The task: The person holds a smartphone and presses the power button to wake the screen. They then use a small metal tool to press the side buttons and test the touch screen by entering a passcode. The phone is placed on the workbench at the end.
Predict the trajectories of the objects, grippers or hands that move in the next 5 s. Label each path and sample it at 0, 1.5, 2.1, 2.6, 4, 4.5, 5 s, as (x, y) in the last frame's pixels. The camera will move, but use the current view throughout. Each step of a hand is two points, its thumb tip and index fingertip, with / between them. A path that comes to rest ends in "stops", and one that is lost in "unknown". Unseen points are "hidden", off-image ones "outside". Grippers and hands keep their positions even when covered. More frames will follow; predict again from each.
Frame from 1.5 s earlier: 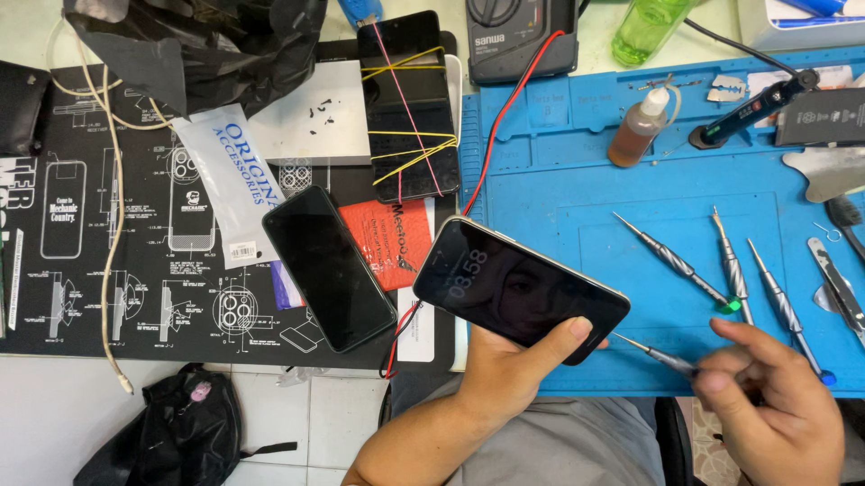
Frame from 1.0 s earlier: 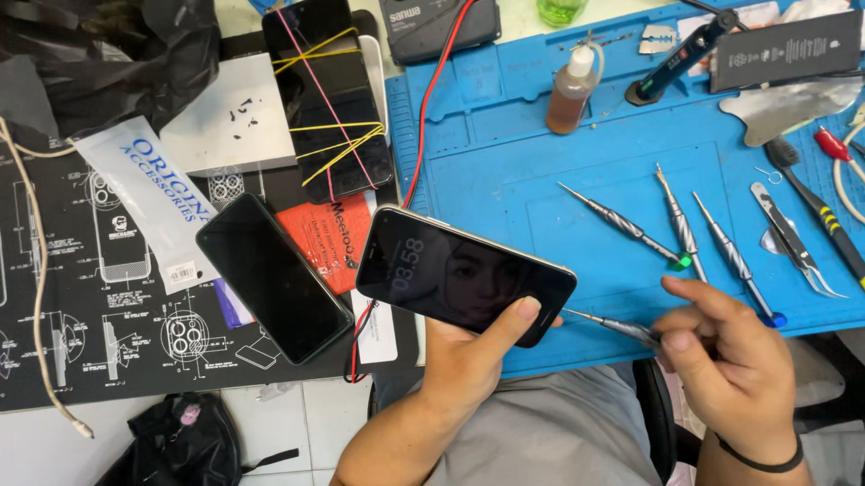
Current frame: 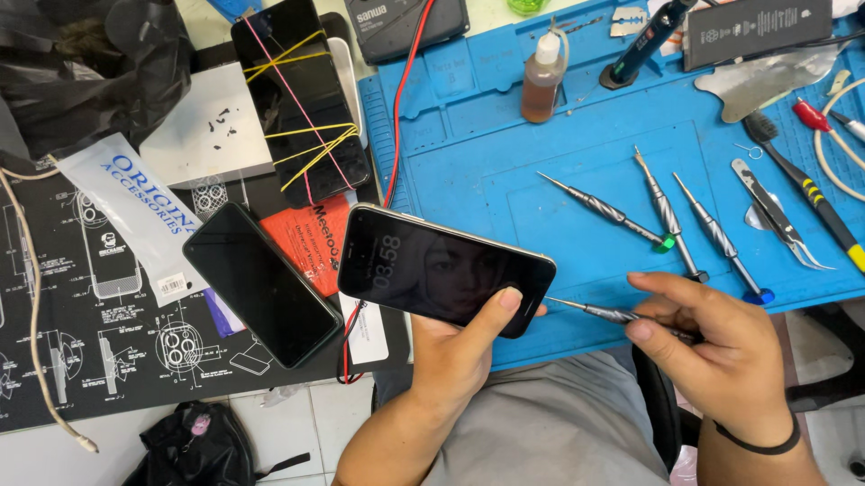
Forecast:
left hand: (513, 291)/(500, 256) (506, 289)/(490, 252) (511, 290)/(493, 250) (500, 286)/(490, 254) (506, 288)/(484, 246) (512, 288)/(498, 252) (507, 288)/(488, 248)
right hand: (630, 332)/(639, 282) (626, 343)/(647, 320) (623, 336)/(631, 310) (616, 344)/(630, 316) (635, 341)/(651, 293) (642, 325)/(660, 278) (637, 329)/(660, 273)

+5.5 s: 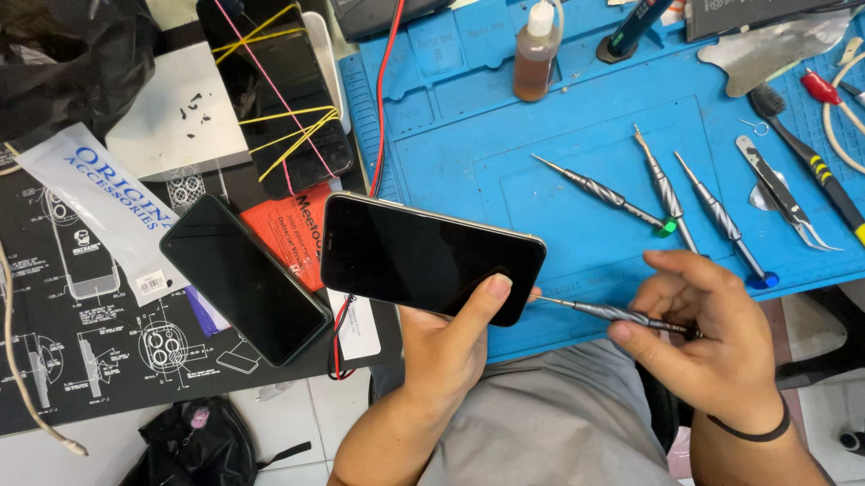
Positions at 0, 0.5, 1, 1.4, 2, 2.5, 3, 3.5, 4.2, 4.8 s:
black-screen smartphone with silver edges: (432, 259) (433, 259) (436, 259) (435, 259) (438, 260) (447, 263) (486, 267) (488, 256) (448, 242) (445, 239)
silver precision screwdriver with gray cap: (619, 315) (615, 315) (618, 316) (616, 315) (620, 316) (708, 182) (712, 150) stops
left hand: (500, 278)/(481, 240) (502, 278)/(485, 241) (502, 281)/(488, 242) (502, 279)/(489, 245) (507, 280)/(495, 245) (509, 291)/(503, 256) (511, 286)/(509, 251) (439, 255)/(499, 220) (358, 233)/(431, 184) (360, 233)/(441, 191)
right hand: (629, 327)/(659, 258) (629, 323)/(651, 257) (633, 316)/(650, 254) (628, 324)/(649, 258) (613, 334)/(624, 286) (726, 200)/(735, 185) (568, 309)/(567, 225) (539, 292)/(552, 210) (511, 328)/(514, 232) (525, 317)/(517, 237)

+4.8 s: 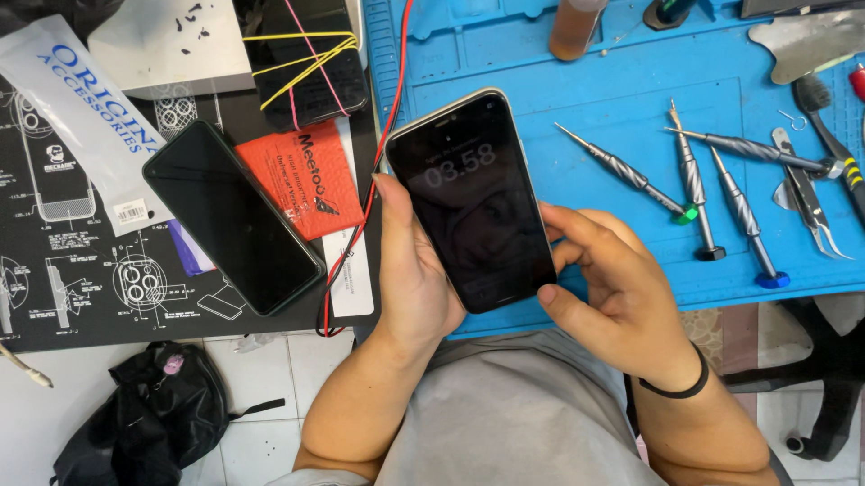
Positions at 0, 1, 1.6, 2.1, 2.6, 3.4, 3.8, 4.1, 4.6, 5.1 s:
black-screen smartphone with silver edges: (469, 200) (469, 198) (466, 199) (466, 201) (460, 198) (433, 213) (438, 214) (440, 215) (460, 216) (455, 212)
left hand: (381, 180)/(472, 146) (383, 190)/(465, 149) (372, 181)/(459, 137) (367, 185)/(470, 146) (354, 182)/(472, 159) (261, 238)/(459, 170) (293, 224)/(480, 203) (302, 223)/(481, 203) (315, 254)/(486, 190) (351, 197)/(477, 169)
right hand: (538, 292)/(544, 207) (488, 294)/(542, 194) (545, 299)/(547, 217) (551, 296)/(548, 220) (536, 317)/(543, 219) (530, 354)/(555, 263) (528, 346)/(550, 264) (525, 339)/(547, 261) (528, 338)/(549, 251) (522, 304)/(531, 236)

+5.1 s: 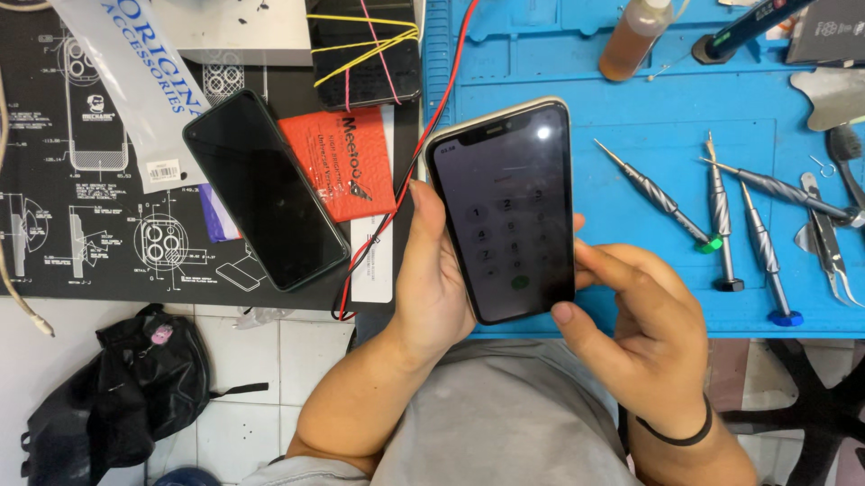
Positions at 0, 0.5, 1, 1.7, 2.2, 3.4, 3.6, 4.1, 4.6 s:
black-screen smartphone with silver edges: (506, 212) (496, 205) (499, 204) (462, 198) (466, 210) outside outside (847, 253) (742, 236)
left hand: (409, 183)/(535, 173) (399, 181)/(522, 164) (402, 180)/(528, 169) (361, 201)/(489, 150) (433, 224)/(463, 153) outside (845, 329)/outside (804, 303)/outside (765, 303)/(750, 130)
right hand: (555, 312)/(577, 246) (533, 315)/(570, 234) (544, 299)/(576, 238) (637, 361)/(650, 306) outside outside outside (852, 346)/outside (819, 290)/(824, 259)

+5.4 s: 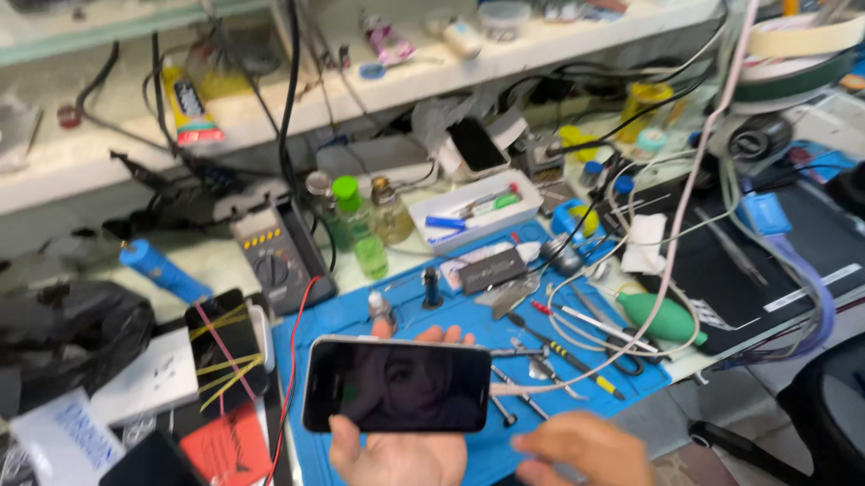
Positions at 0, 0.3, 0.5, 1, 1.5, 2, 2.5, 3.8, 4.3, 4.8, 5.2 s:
black-screen smartphone with silver edges: (397, 386) (419, 389) (418, 388) (415, 388) (400, 383) (412, 373) (419, 368) (418, 385) (422, 385) (420, 379) (424, 375)
white charging cable: (635, 354) (648, 296) (645, 305) (639, 300) (640, 307) (614, 289) (612, 291) (635, 298) (626, 300) (606, 291) (604, 290)
left hand: (328, 422)/(383, 321) (356, 440)/(419, 324) (365, 435)/(424, 320) (349, 436)/(421, 322) (321, 431)/(395, 316) (321, 417)/(403, 308) (333, 411)/(414, 308) (371, 418)/(404, 325) (366, 420)/(418, 319) (341, 423)/(431, 311) (348, 418)/(435, 313)
right hand: (527, 467)/(520, 441) (517, 410)/(521, 382) (519, 412)/(522, 390) (521, 414)/(524, 392) (531, 398)/(533, 387) (531, 405)/(516, 393) (532, 403)/(521, 394) (516, 411)/(502, 351) (515, 404)/(502, 351) (530, 411)/(516, 352) (519, 407)/(522, 354)

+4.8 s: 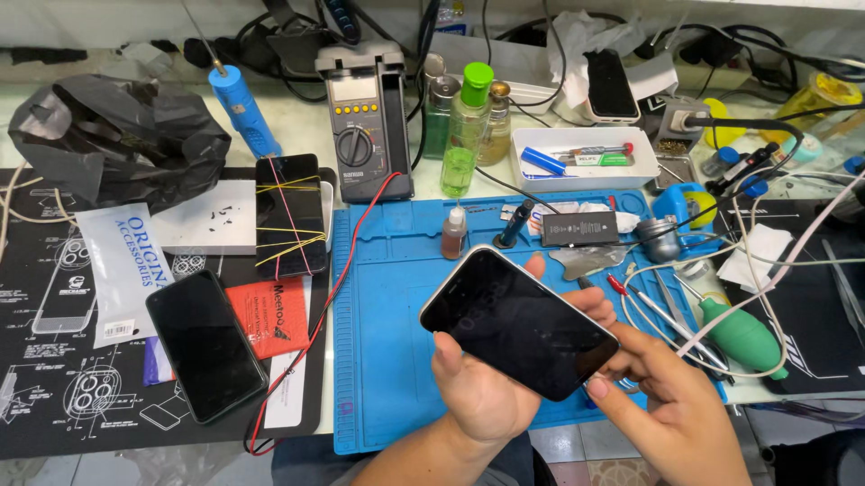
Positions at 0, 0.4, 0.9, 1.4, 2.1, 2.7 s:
black-screen smartphone with silver edges: (519, 323) (521, 320) (515, 326) (482, 355) (475, 357) (473, 361)
white charging cable: (746, 301) (739, 298) (669, 306) stops
silver precision screwdriver with green cap: hidden hidden hidden (491, 302) (491, 302) (519, 284)
left hand: (431, 339)/(539, 257) (437, 337)/(541, 260) (467, 341)/(521, 277) (377, 354)/(380, 322) (179, 408)/(212, 332) (193, 387)/(237, 355)
right hand: (594, 392)/(594, 329) (577, 384)/(596, 333) (532, 406)/(565, 298) (513, 400)/(510, 320) (503, 405)/(500, 324) (500, 408)/(494, 325)

